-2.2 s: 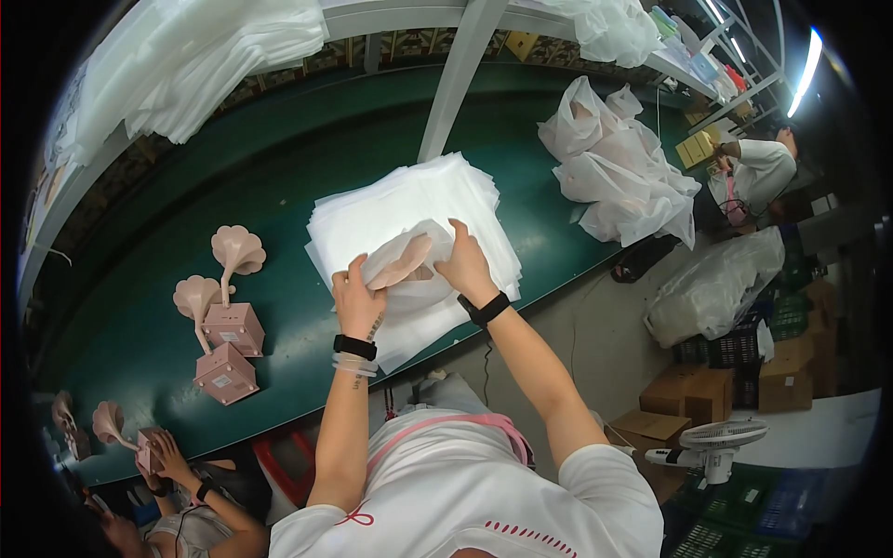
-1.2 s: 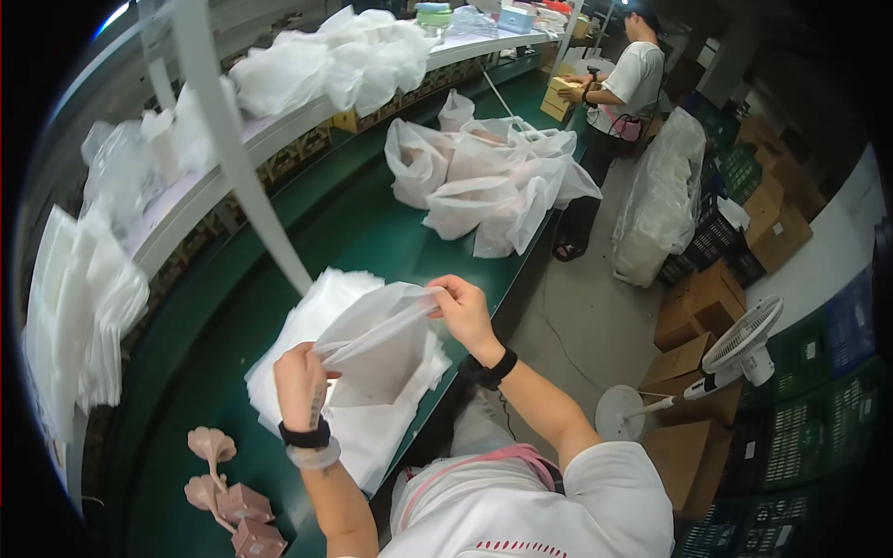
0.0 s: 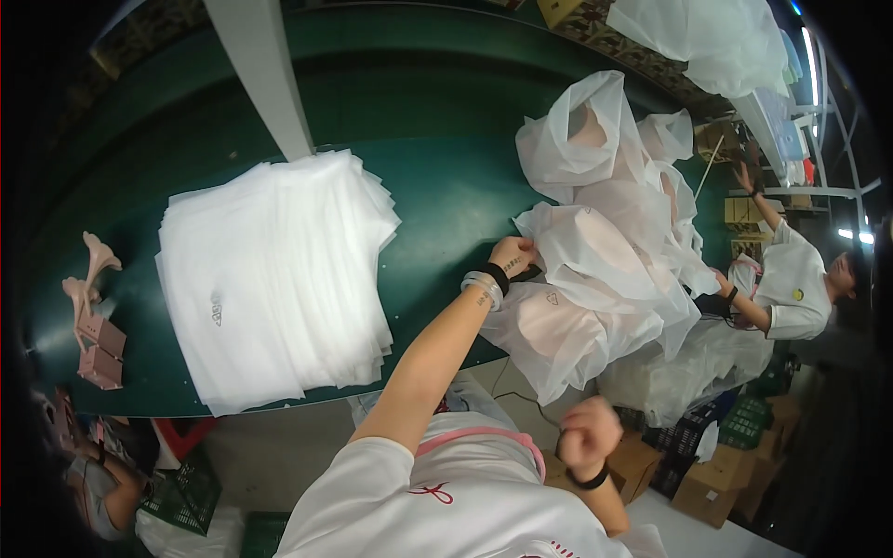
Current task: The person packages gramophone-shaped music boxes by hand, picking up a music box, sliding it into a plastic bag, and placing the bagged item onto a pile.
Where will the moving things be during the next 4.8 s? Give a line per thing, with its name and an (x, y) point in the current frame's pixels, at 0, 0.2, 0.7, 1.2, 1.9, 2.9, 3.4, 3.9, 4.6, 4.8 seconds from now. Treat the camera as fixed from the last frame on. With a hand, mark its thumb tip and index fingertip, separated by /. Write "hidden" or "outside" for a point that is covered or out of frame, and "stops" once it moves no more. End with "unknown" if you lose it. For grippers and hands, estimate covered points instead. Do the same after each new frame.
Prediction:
pink gramophone music box in a plastic bag: (551, 331) (551, 331) (554, 328) (580, 309) (575, 317) stops
pink gramophone music box: (95, 354) (95, 354) (95, 354) (95, 354) (95, 345) (221, 483) (378, 483) (342, 482) (302, 483) (298, 466)
translucent white plastic bag: hidden hidden hidden hidden (215, 319) (215, 319) (215, 319) (214, 317) (229, 305) (230, 308)
left hand: (532, 246)/(530, 248) (528, 261)/(509, 242) (517, 331)/(535, 279) (539, 319)/(541, 288) (122, 359)/(87, 372) (222, 458)/(186, 462) (266, 387)/(260, 370) (260, 386)/(256, 379) (268, 379)/(254, 368) (264, 376)/(253, 366)
right hand: (566, 412)/(566, 403) (515, 393)/(525, 370) (532, 337)/(551, 321) (562, 320)/(571, 310) (439, 374)/(439, 362) (306, 525)/(288, 484) (395, 507)/(402, 492) (377, 519)/(379, 500) (363, 512)/(355, 493) (355, 490)/(347, 472)

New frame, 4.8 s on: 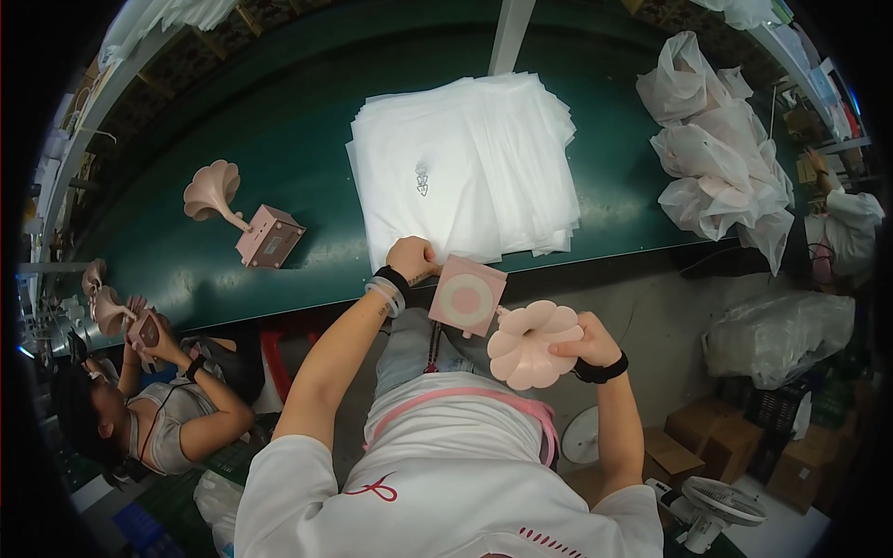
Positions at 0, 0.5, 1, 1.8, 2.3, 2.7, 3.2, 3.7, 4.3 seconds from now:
pink gramophone music box: (500, 321) (496, 324) (492, 285) (478, 267) (483, 266) (481, 278) (474, 303) (484, 310) (495, 208)
translucent white plastic bag: (420, 193) (420, 191) (426, 194) (421, 199) (403, 237) (422, 247) (471, 277) (446, 294) (470, 171)
left hand: (440, 269)/(427, 261) (432, 248)/(428, 247) (418, 229)/(417, 224) (447, 261)/(447, 259) (453, 293)/(458, 297) (414, 282)/(433, 285) (337, 255)/(339, 224) (389, 187)/(416, 189) (406, 218)/(428, 222)
right hand: (555, 350)/(544, 335) (554, 345)/(540, 324) (563, 318)/(545, 294) (528, 315)/(516, 295) (538, 313)/(524, 283) (539, 323)/(527, 290) (545, 327)/(545, 311) (557, 360)/(545, 334) (525, 233)/(526, 215)

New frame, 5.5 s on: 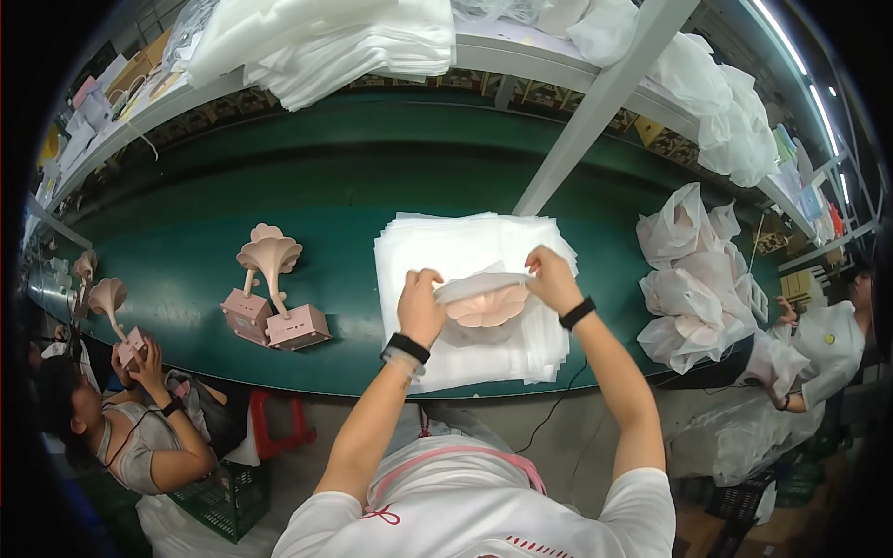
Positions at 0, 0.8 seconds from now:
pink gramophone music box: (487, 301) (638, 272)
translucent white plastic bag: (484, 287) (641, 267)
left hand: (436, 297)/(435, 282) (630, 234)/(634, 232)
right hand: (526, 274)/(529, 271) (694, 274)/(690, 268)

